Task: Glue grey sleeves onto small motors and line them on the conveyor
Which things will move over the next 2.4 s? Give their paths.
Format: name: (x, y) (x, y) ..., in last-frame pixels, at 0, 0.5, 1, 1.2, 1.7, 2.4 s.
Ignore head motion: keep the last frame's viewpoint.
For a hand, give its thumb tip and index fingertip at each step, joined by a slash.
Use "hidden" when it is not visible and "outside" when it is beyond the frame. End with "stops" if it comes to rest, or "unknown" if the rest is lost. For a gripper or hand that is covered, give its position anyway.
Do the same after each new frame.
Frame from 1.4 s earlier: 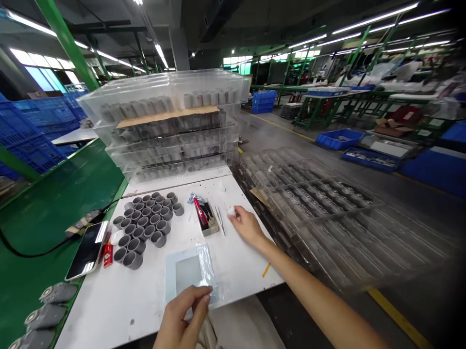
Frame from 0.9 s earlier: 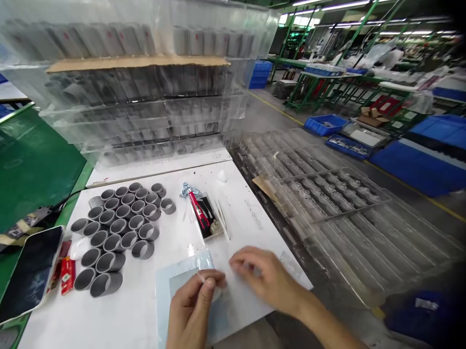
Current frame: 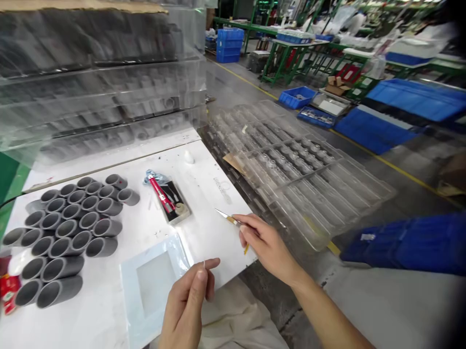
tweezers with yellow band: (232, 219) (319, 288) (334, 311) (327, 315) (325, 315) (329, 317)
thin glue nozzle tip: hidden (282, 282) (302, 295) (305, 297) (308, 302) (309, 305)
left hand: (207, 265)/(219, 268) (297, 291)/(290, 295) (310, 303)/(300, 296) (312, 306)/(305, 301) (312, 308)/(311, 308) (307, 310)/(317, 311)
right hand: (242, 225)/(230, 217) (324, 300)/(301, 285) (343, 314)/(321, 311) (335, 320)/(319, 310) (319, 315)/(312, 307) (323, 317)/(317, 310)

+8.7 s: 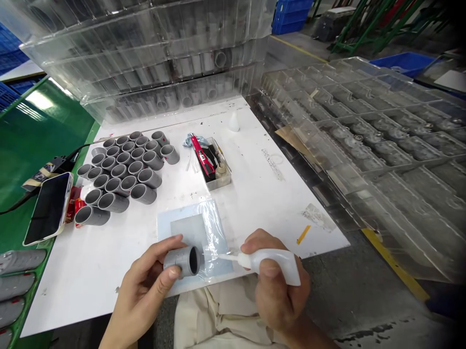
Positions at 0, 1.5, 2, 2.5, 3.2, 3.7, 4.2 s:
white glue bottle: (272, 264) hidden hidden (257, 265) (257, 265) (256, 264) (262, 267)
left hand: (178, 259)/(180, 242) (182, 267)/(184, 246) (184, 268)/(187, 247) stops

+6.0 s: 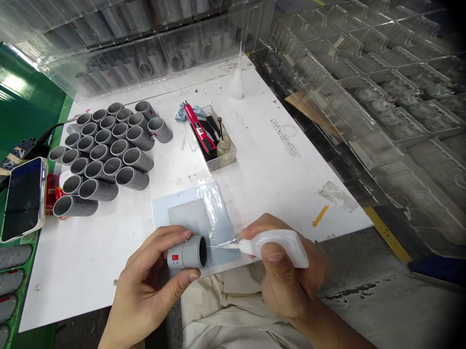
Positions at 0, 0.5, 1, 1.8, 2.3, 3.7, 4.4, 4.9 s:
white glue bottle: (277, 246) (290, 249) (305, 253) (272, 246) (272, 246) (271, 234) (269, 234) (280, 235)

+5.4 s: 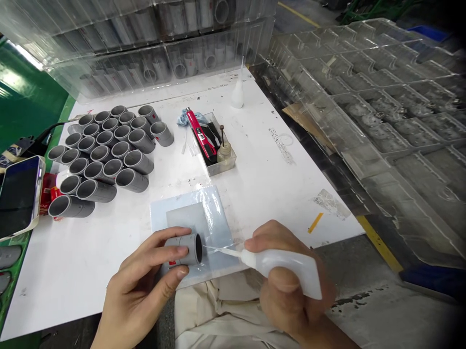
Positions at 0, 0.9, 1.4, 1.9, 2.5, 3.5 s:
white glue bottle: (285, 269) (269, 277) (271, 274) (272, 268) (287, 250) (270, 240)
left hand: (182, 265)/(188, 256) (183, 266)/(185, 248) (183, 267)/(185, 251) (183, 269)/(186, 259) (184, 267)/(185, 244) (181, 265)/(187, 258)
right hand: (273, 274)/(248, 246) (246, 281)/(235, 253) (253, 274)/(237, 254) (263, 269)/(239, 249) (280, 247)/(250, 242) (254, 233)/(238, 245)

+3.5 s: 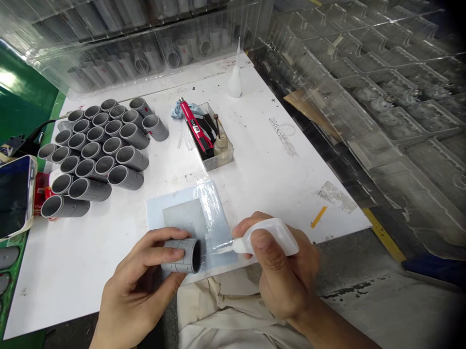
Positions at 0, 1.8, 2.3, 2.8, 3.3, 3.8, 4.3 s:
white glue bottle: (269, 238) (246, 125) stops
grey sleeve with red mark: (181, 256) hidden hidden (181, 244) (180, 244) (180, 249) (182, 249)
small round metal motor: hidden hidden (437, 120) (279, 202) (273, 200) (236, 218) (205, 246)
right hand: (251, 231)/(235, 243) (387, 90)/(384, 92) (433, 116)/(447, 114) (284, 209)/(273, 194) (277, 203)/(281, 201) (246, 226)/(238, 217) (213, 251)/(207, 238)

